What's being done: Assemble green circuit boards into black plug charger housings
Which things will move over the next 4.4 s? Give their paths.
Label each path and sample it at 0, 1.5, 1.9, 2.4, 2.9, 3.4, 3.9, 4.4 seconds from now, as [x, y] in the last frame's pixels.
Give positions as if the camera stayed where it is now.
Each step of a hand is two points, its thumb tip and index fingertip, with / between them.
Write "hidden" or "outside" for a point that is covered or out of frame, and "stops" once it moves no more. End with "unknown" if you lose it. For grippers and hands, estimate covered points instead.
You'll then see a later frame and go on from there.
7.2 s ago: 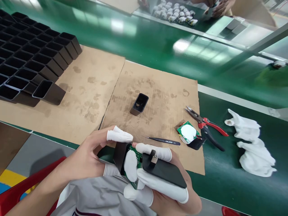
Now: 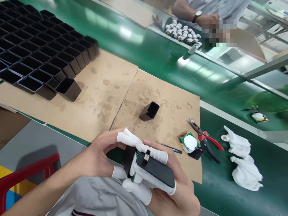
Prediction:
black charger housing: [129, 160] hidden hidden outside [124, 138] [138, 136] [137, 136] [134, 135]
green circuit board with black plug cap: [138, 165] hidden hidden hidden hidden hidden hidden [118, 116]
black tweezers: [171, 148] [171, 148] [171, 148] [171, 148] [165, 149] [189, 173] [179, 172] [170, 167]

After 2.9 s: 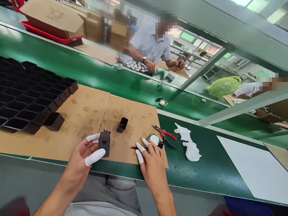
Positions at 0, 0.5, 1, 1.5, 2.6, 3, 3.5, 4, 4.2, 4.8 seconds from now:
black charger housing: [104, 145] [113, 140] [112, 140] [111, 141] [138, 157] [133, 157] [102, 148] [84, 141] [82, 135] [89, 131]
green circuit board with black plug cap: hidden hidden hidden [98, 130] [129, 146] [122, 149] [102, 140] [82, 132] [75, 128] [94, 128]
black tweezers: [138, 148] [142, 152] [137, 154] [134, 154] [148, 171] [143, 171] [144, 145] [143, 143] stops
left hand: [109, 153]/[101, 137] [117, 141]/[109, 135] [115, 147]/[106, 135] [113, 147]/[106, 135] [133, 162]/[138, 151] [128, 163]/[130, 153] [103, 151]/[95, 145] [86, 145]/[79, 134] [79, 139]/[74, 131] [91, 136]/[90, 124]
right hand: [140, 152]/[137, 144] [133, 145]/[129, 141] [131, 147]/[124, 142] [128, 144]/[127, 156] [143, 163]/[137, 169] [137, 163]/[128, 163] [140, 141]/[139, 136] [95, 146]/[94, 133] [83, 143]/[90, 127] [93, 137]/[91, 128]

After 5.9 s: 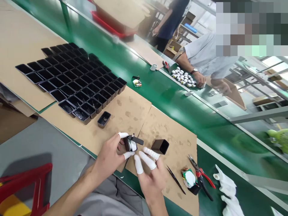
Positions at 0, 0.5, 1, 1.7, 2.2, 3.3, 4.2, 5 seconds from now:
black charger housing: [128, 145] [128, 144] [129, 144] [129, 145] [129, 145] [123, 147] [118, 148] [118, 152]
green circuit board with black plug cap: [133, 143] [133, 143] [133, 143] [133, 144] [132, 143] [126, 144] [120, 146] [120, 149]
left hand: [130, 151]/[129, 138] [127, 151]/[130, 140] [129, 151]/[130, 141] [127, 151]/[129, 142] [126, 152]/[129, 142] [117, 157]/[120, 151] [115, 154]/[115, 156] [117, 160]/[117, 149]
right hand: [139, 156]/[139, 151] [133, 159]/[134, 149] [133, 154]/[133, 143] [135, 156]/[134, 147] [136, 153]/[133, 144] [129, 158]/[127, 147] [122, 154]/[118, 150] [124, 160]/[121, 153]

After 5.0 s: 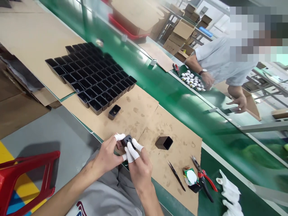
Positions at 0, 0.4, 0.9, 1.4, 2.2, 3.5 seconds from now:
black charger housing: [126, 142] [129, 141] [152, 148] [157, 157] [166, 170] [208, 152]
green circuit board with black plug cap: [128, 140] [131, 141] [153, 151] [156, 156] [166, 165] [220, 158]
left hand: [124, 150]/[125, 140] [117, 144]/[115, 135] [118, 145]/[117, 137] [148, 153]/[154, 154] [151, 146]/[147, 148] [153, 153]/[147, 150]
right hand: [131, 151]/[130, 142] [132, 149]/[134, 139] [149, 159]/[156, 152] [153, 166]/[153, 161] [161, 172]/[165, 165] [208, 150]/[207, 146]

